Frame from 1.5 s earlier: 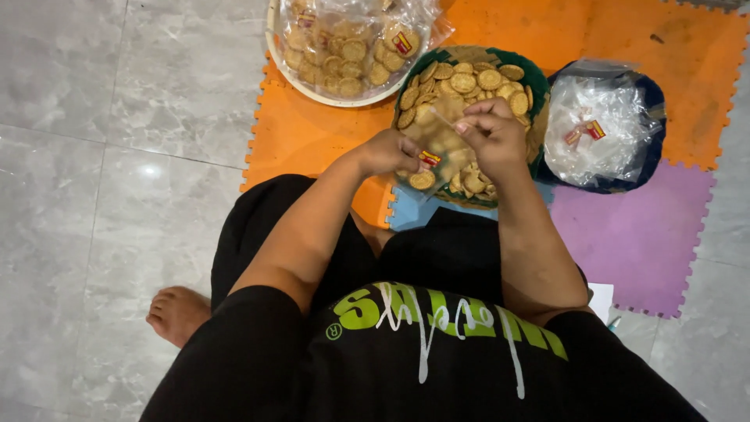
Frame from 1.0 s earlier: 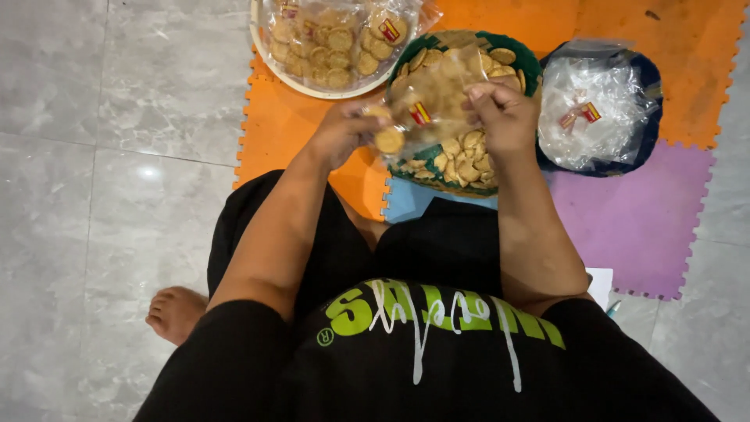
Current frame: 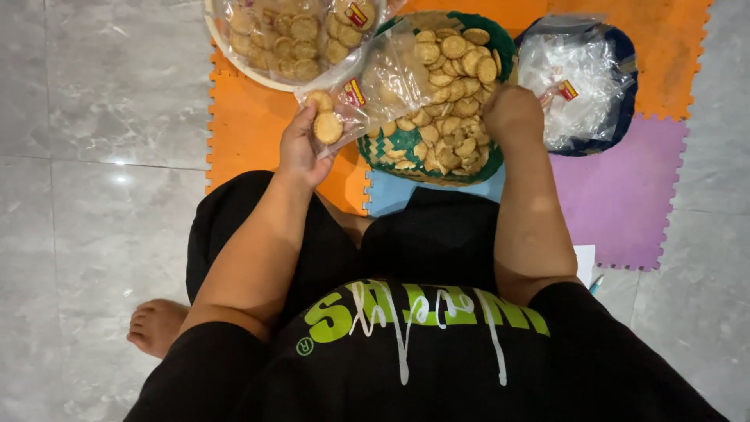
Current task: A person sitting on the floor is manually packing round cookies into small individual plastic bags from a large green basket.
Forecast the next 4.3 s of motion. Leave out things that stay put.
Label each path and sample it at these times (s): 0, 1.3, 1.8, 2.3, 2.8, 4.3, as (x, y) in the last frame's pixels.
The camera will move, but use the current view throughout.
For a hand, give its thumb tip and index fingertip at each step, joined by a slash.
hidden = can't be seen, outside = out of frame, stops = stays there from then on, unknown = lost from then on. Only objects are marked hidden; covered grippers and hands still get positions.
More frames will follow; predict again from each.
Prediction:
clear plastic cookie bag with red label: (366, 89) (382, 95) (372, 99) (377, 104) (378, 110) (393, 116)
round golden cookie: hidden (469, 85) (464, 81) (455, 84) (455, 93) (392, 128)
left hand: (311, 101)/(316, 102) (343, 110)/(336, 95) (334, 115)/(326, 97) (339, 116)/(334, 100) (344, 119)/(335, 101) (360, 120)/(356, 107)
right hand: (491, 100)/(497, 107) (480, 92)/(490, 68) (476, 85)/(483, 72) (461, 86)/(480, 72) (459, 92)/(468, 72) (416, 142)/(415, 119)

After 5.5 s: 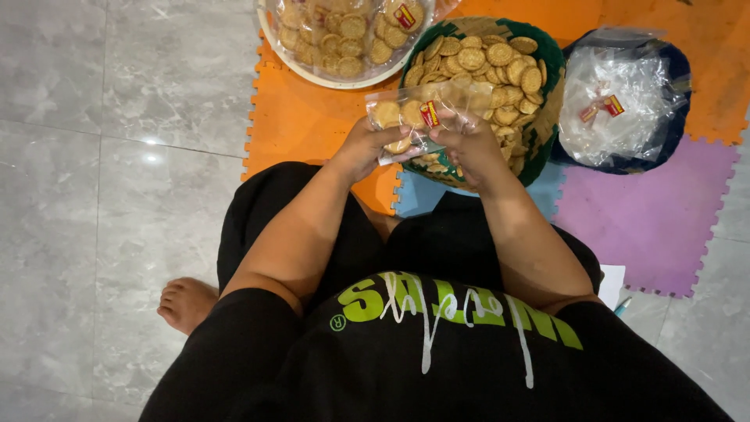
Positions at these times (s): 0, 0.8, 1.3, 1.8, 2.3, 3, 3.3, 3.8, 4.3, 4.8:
clear plastic cookie bag with red label: (429, 116) (404, 83) (387, 76) (390, 81) (405, 99) (408, 108) (411, 114) (412, 114) (417, 120) (417, 120)
round golden cookie: (414, 114) (374, 86) (357, 83) (360, 88) (374, 99) (379, 104) (382, 107) (385, 107) (392, 112) (392, 112)
round golden cookie: hidden hidden hidden (454, 111) (484, 80) (485, 85) (472, 93) (440, 120) (425, 134) (412, 132)
left hand: (410, 128)/(406, 122) (366, 99)/(374, 96) (355, 94)/(356, 87) (356, 98)/(359, 94) (368, 109)/(382, 109) (373, 115)/(381, 112) (376, 117)/(381, 113) (379, 116)/(378, 110) (387, 121)/(384, 114) (387, 122)/(383, 116)
right hand: (430, 133)/(439, 115) (497, 87)/(492, 73) (427, 132)/(430, 112) (450, 119)/(454, 108) (491, 93)/(506, 77) (495, 94)/(505, 77) (484, 96)/(493, 86) (448, 126)/(453, 103) (439, 143)/(436, 116) (434, 146)/(426, 117)

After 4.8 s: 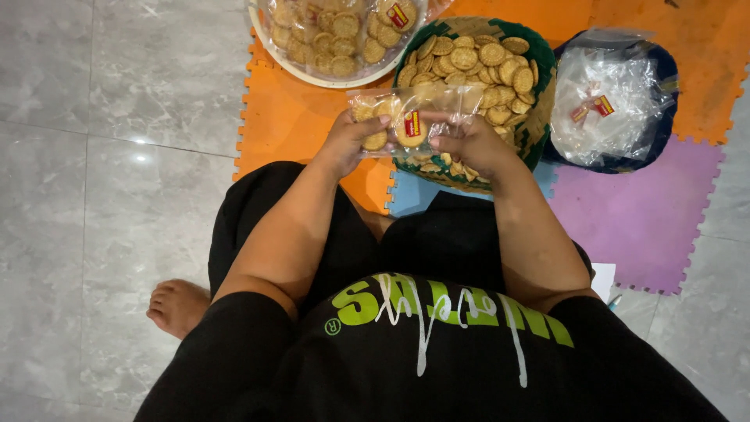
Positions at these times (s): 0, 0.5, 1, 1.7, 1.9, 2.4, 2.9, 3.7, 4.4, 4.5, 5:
clear plastic cookie bag with red label: (415, 120) (415, 121) (417, 125) (396, 88) (382, 77) (397, 87) (400, 94) (402, 107) (401, 106) (400, 107) (404, 112)
round golden cookie: (390, 111) (392, 111) (394, 113) (368, 86) (353, 78) (369, 85) (370, 93) (375, 99) (373, 98) (372, 98) (377, 103)
round golden cookie: (410, 131) (404, 133) (399, 137) (379, 111) (369, 103) (382, 111) (383, 119) (384, 127) stops
round golden cookie: hidden hidden hidden hidden hidden hidden (486, 74) (477, 82) (450, 105) (451, 105) (442, 114)
left hand: (385, 121)/(381, 115) (390, 119)/(387, 113) (392, 128)/(389, 116) (365, 101)/(365, 92) (355, 96)/(350, 84) (369, 103)/(364, 90) (367, 107)/(373, 100) (371, 116)/(375, 107) (372, 114)/(367, 101) (371, 114)/(367, 100) (377, 119)/(373, 104)
right hand: (432, 146)/(424, 117) (433, 145)/(427, 122) (442, 160)/(426, 125) (476, 91)/(473, 86) (454, 114)/(449, 107) (416, 149)/(414, 132) (490, 87)/(507, 64) (482, 93)/(496, 59) (463, 100)/(468, 83) (460, 103)/(467, 83) (458, 112)/(470, 89)

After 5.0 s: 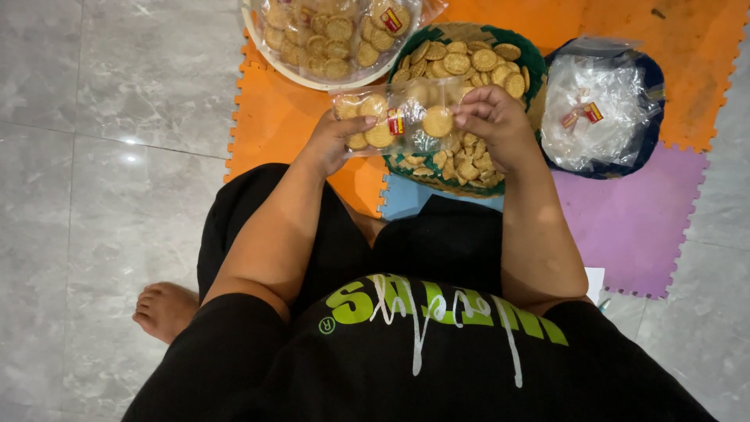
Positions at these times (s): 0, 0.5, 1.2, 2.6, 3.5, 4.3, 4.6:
clear plastic cookie bag with red label: (400, 118) (398, 119) (401, 118) (413, 129) (416, 131) (418, 145) (414, 162)
round golden cookie: (373, 109) (372, 111) (377, 110) (390, 119) (394, 119) hidden hidden
round golden cookie: (380, 135) (378, 135) (383, 134) (394, 145) (401, 146) (409, 167) (408, 182)
round golden cookie: (437, 121) (422, 128) (423, 128) (425, 141) (424, 124) (419, 144) (414, 159)
left hand: (373, 125)/(369, 110) (373, 123)/(369, 111) (378, 123)/(371, 111) (382, 140)/(383, 121) (390, 138)/(391, 126) (394, 168)/(403, 137) (407, 182)/(412, 163)
right hand: (453, 118)/(464, 96) (452, 133)/(448, 117) (453, 128)/(447, 120) (448, 137)/(441, 135) (441, 137)/(444, 105) (438, 156)/(432, 132) (432, 167)/(426, 144)

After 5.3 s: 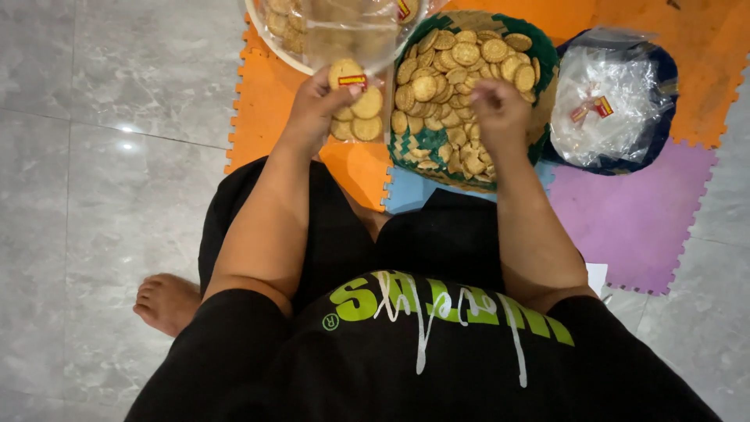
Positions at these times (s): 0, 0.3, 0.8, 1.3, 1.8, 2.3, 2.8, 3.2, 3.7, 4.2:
clear plastic cookie bag with red label: (352, 70) (368, 86) (395, 118) (399, 135) (397, 140) (400, 143) (405, 138) (404, 139) (405, 145) (393, 127)
round golden cookie: (367, 102) (378, 116) (390, 145) (390, 160) (387, 162) hidden hidden hidden hidden hidden
round golden cookie: (346, 76) (361, 90) (383, 118) (391, 136) (390, 141) (393, 146) (395, 139) (396, 138) hidden hidden
round golden cookie: hidden hidden (456, 100) (455, 88) (425, 127) (421, 141) (423, 133) (420, 140) (414, 152) (400, 131)
left hand: (355, 92)/(356, 73) (371, 106)/(372, 87) (390, 138)/(390, 120) (390, 155)/(396, 142) (394, 163)/(397, 140) (393, 165)/(395, 144) (387, 158)/(402, 136) (395, 162)/(405, 132) (404, 163)/(411, 139) (385, 135)/(392, 121)
right hand: (474, 97)/(477, 84) (426, 125)/(426, 101) (448, 96)/(453, 91) (465, 96)/(475, 74) (441, 124)/(436, 112) (425, 145)/(429, 128) (419, 134)/(430, 123) (428, 144)/(430, 127) (430, 151)/(423, 134) (461, 165)/(468, 156)

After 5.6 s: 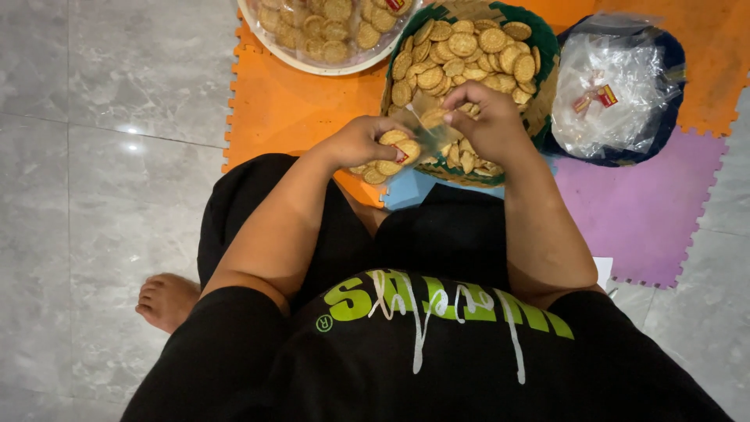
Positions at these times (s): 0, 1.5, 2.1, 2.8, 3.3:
clear plastic cookie bag with red label: (404, 141) (403, 148) (413, 142) (417, 144) (423, 142)
round golden cookie: (435, 117) (404, 136) (405, 136) (407, 138) (412, 138)
left hand: (394, 159)/(410, 140) (407, 155)/(409, 141) (412, 116)/(413, 112) stops
right hand: (448, 119)/(448, 109) (418, 142)/(422, 121) (423, 124)/(431, 102) (428, 118)/(437, 114) (430, 106)/(440, 111)

